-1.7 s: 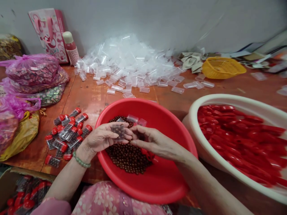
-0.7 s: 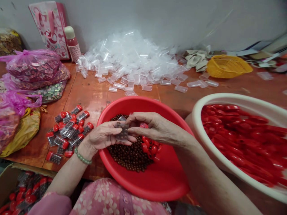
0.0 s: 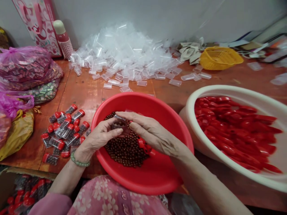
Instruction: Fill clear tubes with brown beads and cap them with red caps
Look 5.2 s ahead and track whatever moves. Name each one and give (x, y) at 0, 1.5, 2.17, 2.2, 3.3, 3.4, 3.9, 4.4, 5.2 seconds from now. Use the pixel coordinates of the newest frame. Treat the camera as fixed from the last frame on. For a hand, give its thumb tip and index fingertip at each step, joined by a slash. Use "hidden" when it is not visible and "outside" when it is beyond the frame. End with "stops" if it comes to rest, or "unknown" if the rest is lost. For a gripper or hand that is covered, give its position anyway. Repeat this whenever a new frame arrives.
clear plastic tube: (118, 124) (117, 125) (119, 130) (119, 130) (116, 131) (115, 130) (115, 128) (121, 132) (116, 133)
red plastic cap: hidden hidden (156, 122) (156, 123) (126, 134) (124, 133) (137, 118) (130, 120) (119, 125)
left hand: (126, 131)/(130, 124) (126, 135)/(128, 120) (126, 141)/(128, 124) (127, 141)/(129, 124) (128, 138)/(129, 127) (128, 138)/(129, 127) (127, 136)/(133, 130) (133, 140)/(134, 132) (131, 139)/(127, 143)
right hand: (130, 123)/(117, 115) (139, 137)/(137, 129) (148, 123)/(151, 121) (148, 123)/(151, 121) (128, 139)/(120, 124) (130, 138)/(120, 124) (139, 120)/(138, 114) (133, 123)/(131, 115) (123, 128)/(121, 124)

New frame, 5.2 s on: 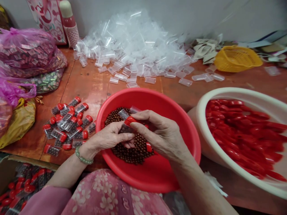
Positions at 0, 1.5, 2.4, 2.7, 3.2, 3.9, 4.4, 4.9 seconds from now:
clear plastic tube: (126, 128) (99, 146) hidden hidden (54, 124) stops
red plastic cap: (130, 121) (100, 139) (71, 122) (58, 120) stops
clear plastic tube: (124, 114) (124, 114) (124, 114) (124, 114) (124, 112) (121, 122) (117, 132) (126, 128)
left hand: (141, 137)/(134, 139) (108, 145)/(116, 142) (70, 122)/(75, 123) (64, 120)/(59, 115) (97, 127)/(97, 116) (107, 128)/(111, 119) (111, 131)/(113, 119) (130, 132)/(131, 122)
right hand: (132, 124)/(130, 120) (127, 148)/(123, 124) (131, 129)/(130, 128) (125, 117)/(125, 113) (128, 114)/(126, 113) (120, 141)/(114, 138) (118, 138)/(112, 130) (129, 133)/(124, 133)

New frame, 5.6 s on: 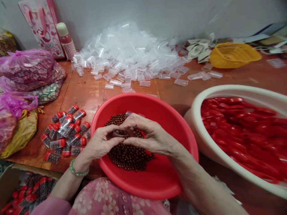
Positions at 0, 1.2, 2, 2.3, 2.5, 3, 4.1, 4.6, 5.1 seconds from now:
clear plastic tube: (120, 133) (114, 134) (116, 133) (116, 132) (112, 132) (109, 129) (113, 131) (110, 125) (110, 128)
red plastic cap: hidden hidden hidden (144, 132) (137, 131) (120, 130) (123, 121) (121, 122) (116, 127)
left hand: (126, 139)/(129, 131) (122, 143)/(125, 140) (122, 137)/(125, 132) (122, 137)/(125, 132) (122, 137)/(122, 134) (121, 133)/(120, 129) (122, 136)/(121, 134) (120, 129)/(119, 120) (120, 132)/(120, 128)
right hand: (123, 141)/(119, 132) (141, 117)/(139, 119) (142, 132)/(145, 132) (144, 138)/(146, 140) (137, 129)/(139, 130) (124, 135)/(124, 135) (123, 122)/(127, 128) (125, 124)/(123, 110) (120, 129)/(113, 120)

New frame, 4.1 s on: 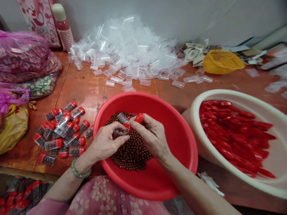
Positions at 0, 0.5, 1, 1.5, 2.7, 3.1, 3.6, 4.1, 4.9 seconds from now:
clear plastic tube: (120, 132) (117, 126) (117, 129) (117, 131) (118, 132) (113, 137) (80, 143) (53, 149) (53, 149)
red plastic cap: (135, 122) (133, 123) (126, 128) (119, 123) (120, 125) (114, 127) (56, 123) (59, 142) (59, 142)
clear plastic tube: (122, 118) (122, 118) (122, 118) (122, 118) (122, 118) (122, 118) (122, 118) (126, 118) (123, 128)
left hand: (130, 137)/(128, 135) (128, 130)/(125, 120) (127, 133)/(127, 129) (137, 138)/(134, 136) (132, 138)/(127, 142) (114, 115)/(126, 129) (62, 124)/(62, 119) (105, 136)/(106, 127) (102, 134)/(109, 128)
right hand: (131, 122)/(135, 129) (132, 125)/(131, 109) (127, 130)/(120, 120) (122, 124)/(116, 119) (115, 140)/(113, 120) (111, 142)/(111, 120) (132, 121)/(131, 116) (127, 120)/(127, 117) (115, 148)/(111, 147)

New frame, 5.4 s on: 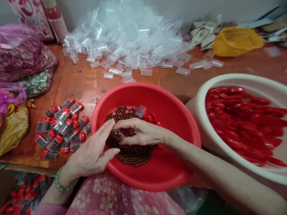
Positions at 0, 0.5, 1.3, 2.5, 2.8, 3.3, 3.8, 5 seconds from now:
clear plastic tube: (118, 135) (128, 129) (122, 127) (120, 128) (120, 131) (121, 131) (121, 129) (117, 126)
red plastic cap: hidden hidden hidden (144, 120) (134, 126) (134, 132) (131, 116) (124, 110)
left hand: (115, 146)/(118, 121) (129, 134)/(132, 127) (129, 132)/(128, 126) (132, 133)/(130, 127) (135, 136)/(127, 130) (137, 136)/(127, 129) (134, 136)/(131, 127) (129, 136)/(133, 122)
right hand: (120, 144)/(111, 136) (131, 132)/(132, 130) (137, 130)/(137, 120) (146, 108)/(148, 109) (138, 116)/(141, 114) (139, 133)/(133, 127) (131, 120)/(129, 110) (126, 114)/(121, 104)

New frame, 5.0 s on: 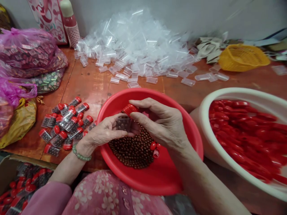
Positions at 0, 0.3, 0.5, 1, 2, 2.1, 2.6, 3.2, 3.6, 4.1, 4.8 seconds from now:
red plastic cap: (130, 109) (129, 112) (128, 114) (127, 117) (125, 118) (126, 119) (127, 117) (125, 117) (124, 118) (122, 118) (126, 114)
left hand: (133, 135)/(137, 122) (134, 131)/(137, 128) (135, 129)/(136, 128) (133, 127)/(133, 130) (136, 129)/(132, 130) (136, 130)/(131, 130) (137, 130)/(131, 129) (136, 130)/(130, 129) (132, 126)/(128, 130) (127, 123)/(127, 135) (116, 102)/(135, 119)
right hand: (131, 113)/(128, 104) (131, 114)/(126, 106) (130, 117)/(125, 111) (125, 126)/(123, 113) (128, 122)/(126, 118) (128, 122)/(126, 119) (128, 121)/(128, 117) (126, 121)/(127, 119) (120, 129)/(124, 116) (114, 133)/(116, 114) (118, 130)/(121, 108)

